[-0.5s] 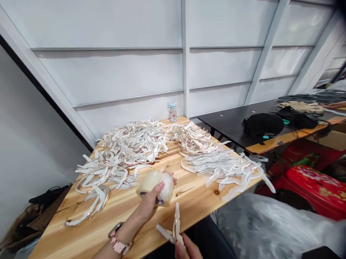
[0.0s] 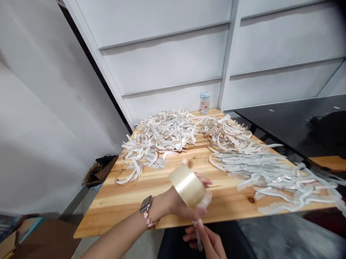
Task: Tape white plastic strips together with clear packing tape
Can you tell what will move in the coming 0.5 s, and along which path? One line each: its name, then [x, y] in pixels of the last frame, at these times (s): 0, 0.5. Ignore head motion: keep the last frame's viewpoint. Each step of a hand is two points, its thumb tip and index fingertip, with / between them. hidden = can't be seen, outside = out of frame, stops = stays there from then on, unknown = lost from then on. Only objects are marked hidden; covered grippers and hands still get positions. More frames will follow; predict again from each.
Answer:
left hand: [205, 217]/[211, 190] [212, 225]/[198, 227]

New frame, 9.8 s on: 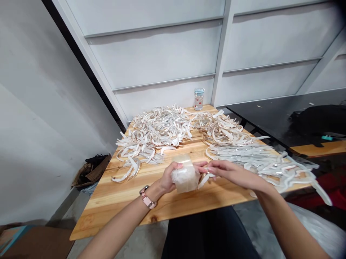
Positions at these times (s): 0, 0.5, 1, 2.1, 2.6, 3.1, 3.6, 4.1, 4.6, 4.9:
roll of clear packing tape: [185, 173] [184, 172] [180, 167] [178, 166] [191, 176] [188, 170] [185, 168] [183, 165] stops
bunch of white and gold plastic strips: [205, 177] [200, 164] [193, 154] [212, 193] [201, 213] [201, 210] [201, 208] [233, 201] [214, 203] [212, 204]
left hand: [182, 164]/[203, 172] [180, 160]/[201, 167] [176, 158]/[196, 159] [180, 165]/[192, 165] [208, 189]/[205, 189] [205, 186]/[202, 183] [204, 186]/[202, 180] [191, 191]/[195, 177] [204, 187]/[207, 179] [199, 189]/[205, 186]
right hand: [208, 170]/[208, 179] [188, 145]/[191, 148] [195, 162]/[189, 160] [214, 201]/[210, 210] [203, 214]/[198, 225] [203, 213]/[198, 224] [204, 215]/[201, 225] [237, 219]/[227, 216] [224, 217]/[216, 226] [221, 217]/[216, 229]

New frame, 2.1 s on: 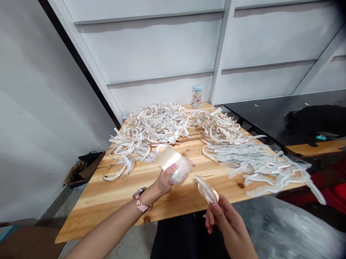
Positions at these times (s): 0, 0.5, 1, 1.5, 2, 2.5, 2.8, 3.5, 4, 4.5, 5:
roll of clear packing tape: [173, 165] [187, 175] [184, 169] [181, 167] [179, 164] stops
bunch of white and gold plastic strips: [208, 193] [195, 213] [196, 210] [196, 208] [229, 201] [210, 204] [208, 205] [215, 205] [215, 204] stops
left hand: [175, 163]/[188, 164] [204, 189]/[201, 189] [201, 185]/[198, 183] [199, 186]/[198, 179] [186, 191]/[191, 176] [199, 187]/[203, 179] [195, 189]/[201, 186] [156, 138]/[158, 138] [147, 135]/[147, 135] [135, 133]/[133, 132] [135, 135]/[138, 133]
right hand: [210, 202]/[205, 210] [198, 214]/[193, 225] [198, 214]/[193, 224] [199, 215]/[195, 225] [233, 220]/[223, 217] [219, 219]/[211, 228] [217, 218]/[211, 231] [223, 219]/[217, 232] [222, 217]/[218, 233] [221, 216]/[217, 230] [219, 215]/[216, 229]

